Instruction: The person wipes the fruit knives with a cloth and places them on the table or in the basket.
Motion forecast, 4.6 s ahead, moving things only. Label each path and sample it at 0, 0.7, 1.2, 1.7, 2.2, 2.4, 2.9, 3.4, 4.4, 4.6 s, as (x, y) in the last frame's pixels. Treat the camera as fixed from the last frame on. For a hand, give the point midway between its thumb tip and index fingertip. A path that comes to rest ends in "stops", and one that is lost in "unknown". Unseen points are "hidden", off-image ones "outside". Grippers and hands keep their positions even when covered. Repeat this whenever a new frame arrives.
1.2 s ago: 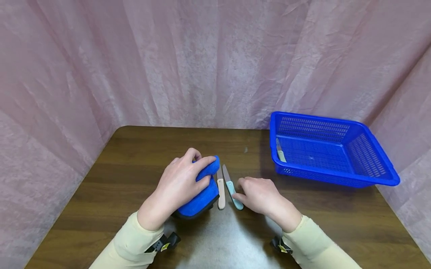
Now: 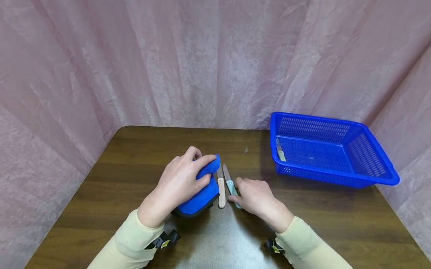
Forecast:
fruit knife with mint-blue handle: (232, 187) (233, 185) (236, 184) (235, 175) (231, 171) (231, 173) stops
left hand: (210, 164) (211, 165) (209, 163) (209, 163) (210, 163) (212, 166) (217, 172) (217, 173) (211, 168) (210, 167)
right hand: (233, 196) (239, 195) (246, 194) (246, 186) (242, 182) stops

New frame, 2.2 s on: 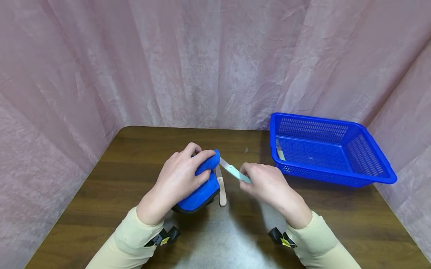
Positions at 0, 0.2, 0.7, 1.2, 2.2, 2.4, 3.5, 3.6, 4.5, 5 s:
blue cloth: (201, 185) (203, 187) (207, 193) (207, 195) (202, 190) (201, 190) (197, 186) (196, 186) (192, 183) (202, 188)
left hand: (211, 160) (213, 163) (217, 169) (218, 171) (212, 166) (211, 165) (205, 161) (205, 161) (201, 158) (212, 163)

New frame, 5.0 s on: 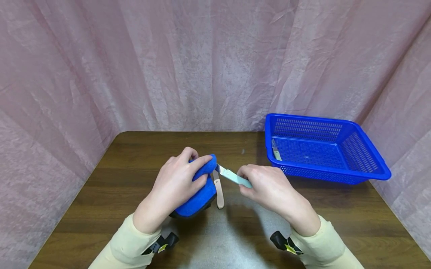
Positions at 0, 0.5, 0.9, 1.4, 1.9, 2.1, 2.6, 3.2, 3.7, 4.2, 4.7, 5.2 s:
blue cloth: (198, 191) (206, 199) (207, 200) (203, 199) (199, 195) (198, 194) stops
fruit knife with mint-blue handle: (228, 174) (229, 176) (229, 177) (227, 177) (227, 177) (227, 177) (228, 177) (228, 177) (229, 178) (231, 172) (233, 167) (233, 166)
left hand: (207, 165) (216, 174) (217, 176) (213, 173) (208, 169) (207, 168) (204, 166) (205, 166) stops

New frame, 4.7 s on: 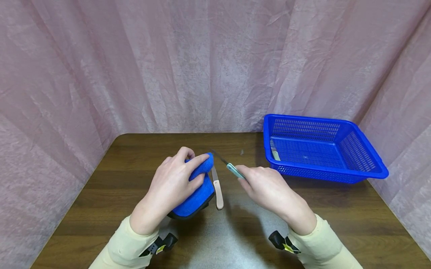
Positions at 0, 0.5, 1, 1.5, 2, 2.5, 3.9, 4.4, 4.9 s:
blue cloth: (196, 191) (197, 191) (200, 192) (205, 200) (202, 197) (198, 194) (194, 191) stops
left hand: (204, 164) (205, 164) (209, 166) (216, 175) (212, 172) (206, 168) (202, 165) stops

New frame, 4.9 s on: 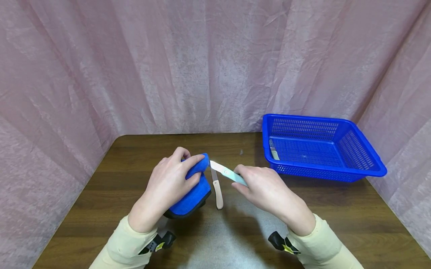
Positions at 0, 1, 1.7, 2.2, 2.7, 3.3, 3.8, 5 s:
blue cloth: (192, 190) (189, 187) (190, 188) (206, 198) (205, 199) (199, 195) (197, 194) (189, 187)
left hand: (199, 164) (196, 162) (198, 160) (215, 173) (215, 174) (208, 169) (205, 167) (196, 161)

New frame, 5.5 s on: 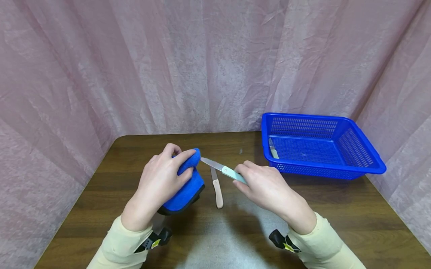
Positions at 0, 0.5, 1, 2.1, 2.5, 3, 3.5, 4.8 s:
fruit knife with mint-blue handle: (227, 171) (230, 167) (230, 164) (241, 159) (251, 151) (272, 140) (286, 132) (293, 143)
left hand: (190, 158) (192, 157) (194, 157) (195, 161) (196, 163) stops
right hand: (234, 180) (236, 178) (235, 174) (244, 168) (254, 161) (275, 149) (288, 143) (295, 151)

